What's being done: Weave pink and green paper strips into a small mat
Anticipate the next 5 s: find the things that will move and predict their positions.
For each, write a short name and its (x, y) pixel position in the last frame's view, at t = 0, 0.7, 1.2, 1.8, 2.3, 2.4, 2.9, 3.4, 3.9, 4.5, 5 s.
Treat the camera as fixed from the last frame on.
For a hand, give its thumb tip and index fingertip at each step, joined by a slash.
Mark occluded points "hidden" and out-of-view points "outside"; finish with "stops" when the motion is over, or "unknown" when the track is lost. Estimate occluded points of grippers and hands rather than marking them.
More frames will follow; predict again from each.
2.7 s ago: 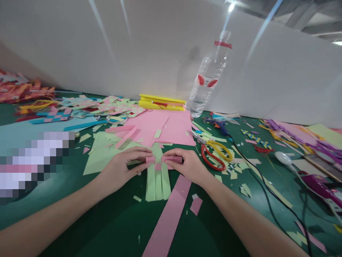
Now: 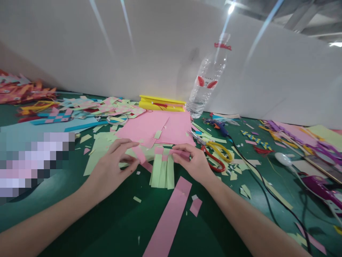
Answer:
green slit paper mat with pink weave: (162, 168) (162, 165) (163, 164) (163, 169) (159, 173) (159, 172) (154, 175) (153, 176) (156, 176) (152, 182) (156, 183)
narrow pink paper strip: (142, 158) (147, 153) (140, 150) (146, 154) (142, 160) (143, 162) (136, 165) (133, 163) (127, 164) (123, 167) (151, 159)
left hand: (138, 158)/(140, 146) (124, 144)/(129, 140) (131, 151)/(131, 141) (137, 159)/(142, 147) (134, 153)/(137, 152) (135, 154)/(137, 155) (133, 149)/(127, 150) (138, 158)/(137, 145) (146, 169)/(141, 174) (144, 168)/(135, 173) (149, 178)/(147, 167)
right hand: (174, 155)/(172, 150) (174, 153)/(174, 148) (176, 151)/(175, 148) (175, 154)/(172, 152) (173, 158)/(171, 155) (172, 158)/(170, 153) (146, 205)/(145, 172) (149, 196)/(149, 169) (165, 166)/(162, 157) (160, 178)/(154, 163) (156, 191)/(159, 165)

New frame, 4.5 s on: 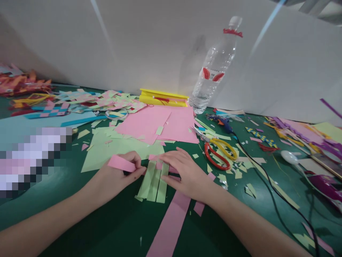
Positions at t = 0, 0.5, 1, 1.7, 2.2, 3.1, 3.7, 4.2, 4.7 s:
green slit paper mat with pink weave: (154, 181) (159, 182) (158, 186) (153, 188) (153, 188) (155, 186) stops
narrow pink paper strip: (122, 164) (152, 156) (158, 168) (154, 165) (159, 168) (149, 167) (146, 161) (145, 164) (148, 165)
left hand: (146, 166)/(136, 171) (151, 176)/(149, 165) (153, 182)/(156, 167) (150, 176)/(149, 173) (150, 180)/(153, 165) (147, 179)/(152, 168) (149, 173)/(149, 167) (152, 177)/(149, 178) (149, 177)/(154, 175)
right hand: (162, 177)/(156, 161) (158, 190)/(162, 163) (156, 193)/(158, 160) (153, 201)/(156, 180) (153, 192)/(158, 183) (151, 175)/(157, 180) (149, 166)/(157, 168) (148, 168)/(158, 169) (163, 163)/(164, 173)

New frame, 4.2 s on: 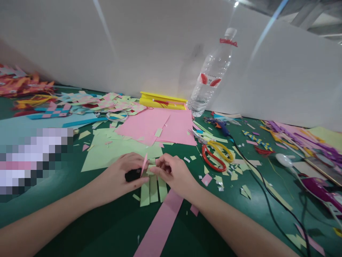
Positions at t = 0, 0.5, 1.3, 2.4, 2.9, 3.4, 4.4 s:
green slit paper mat with pink weave: (153, 184) (153, 184) (149, 179) (151, 179) (151, 180) (152, 181) (156, 176)
narrow pink paper strip: (144, 165) (147, 165) (140, 167) (145, 174) (144, 175) (145, 175) hidden
left hand: (150, 177)/(148, 178) (147, 177)/(152, 175) (141, 171)/(138, 165) (146, 176)/(148, 156) (146, 179)/(149, 163) (145, 169)/(148, 156) (145, 164)/(155, 164)
right hand: (147, 168)/(156, 170) (161, 164)/(162, 173) (165, 165)/(150, 165) (159, 184)/(162, 170) (161, 179)/(167, 177) (162, 179)/(165, 177) (162, 174)/(158, 163)

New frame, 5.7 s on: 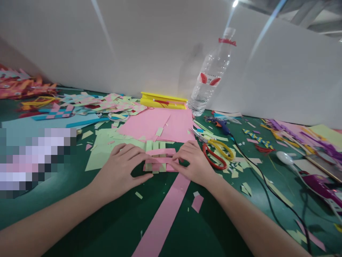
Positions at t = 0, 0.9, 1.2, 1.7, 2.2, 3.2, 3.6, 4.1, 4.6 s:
narrow pink paper strip: (158, 161) (158, 161) (158, 161) (162, 160) (162, 161) (164, 155) (162, 150) (156, 152) (143, 155)
left hand: (151, 171)/(150, 161) (149, 173)/(150, 164) (151, 173)/(149, 168) (144, 163)/(144, 166) (145, 166)/(143, 173) (147, 162)/(150, 162) (152, 166)/(152, 163) (150, 160)/(152, 154) (151, 162)/(149, 162)
right hand: (169, 161)/(173, 163) (159, 172)/(159, 160) (159, 171)/(157, 161) (170, 160)/(170, 157) (170, 165)/(170, 157) (173, 155)/(172, 146) (171, 162)/(164, 141) (167, 170)/(162, 141) (163, 171)/(153, 166)

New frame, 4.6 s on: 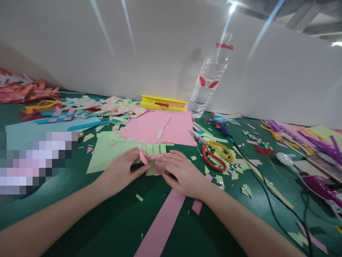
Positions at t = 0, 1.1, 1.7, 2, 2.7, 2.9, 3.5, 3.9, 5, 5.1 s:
narrow pink paper strip: (144, 158) (140, 162) (139, 165) (140, 165) (139, 165) (139, 165) stops
left hand: (151, 164)/(149, 165) (144, 157)/(143, 160) (147, 161)/(145, 158) (145, 162)/(144, 159) (142, 168)/(141, 163) (143, 167)/(141, 163) (146, 164)/(143, 164) (147, 164)/(145, 165) (150, 165)/(145, 167) (151, 164)/(144, 167)

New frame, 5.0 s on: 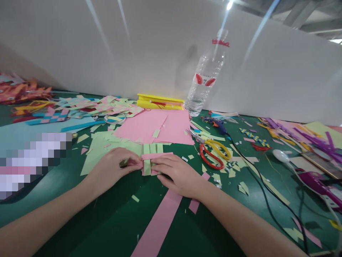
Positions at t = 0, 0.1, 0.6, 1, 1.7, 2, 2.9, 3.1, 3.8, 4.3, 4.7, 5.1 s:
left hand: (145, 165)/(140, 167) (146, 165)/(140, 167) (136, 166)/(138, 157) (139, 166)/(137, 163) (144, 166)/(143, 163) (147, 165)/(143, 159) (143, 172)/(140, 170) (143, 171)/(141, 170) (145, 171)/(143, 168) (146, 170)/(143, 166) (148, 169)/(144, 168) (149, 169)/(142, 169)
right hand: (158, 176)/(149, 172) (158, 176)/(149, 172) (158, 176)/(149, 173) (158, 176)/(149, 173) (158, 175)/(150, 171) (159, 176)/(153, 170) (162, 170)/(158, 170) (164, 165)/(166, 170) (166, 162)/(167, 170) (168, 160)/(170, 170) (168, 160)/(173, 170) (168, 159)/(174, 171)

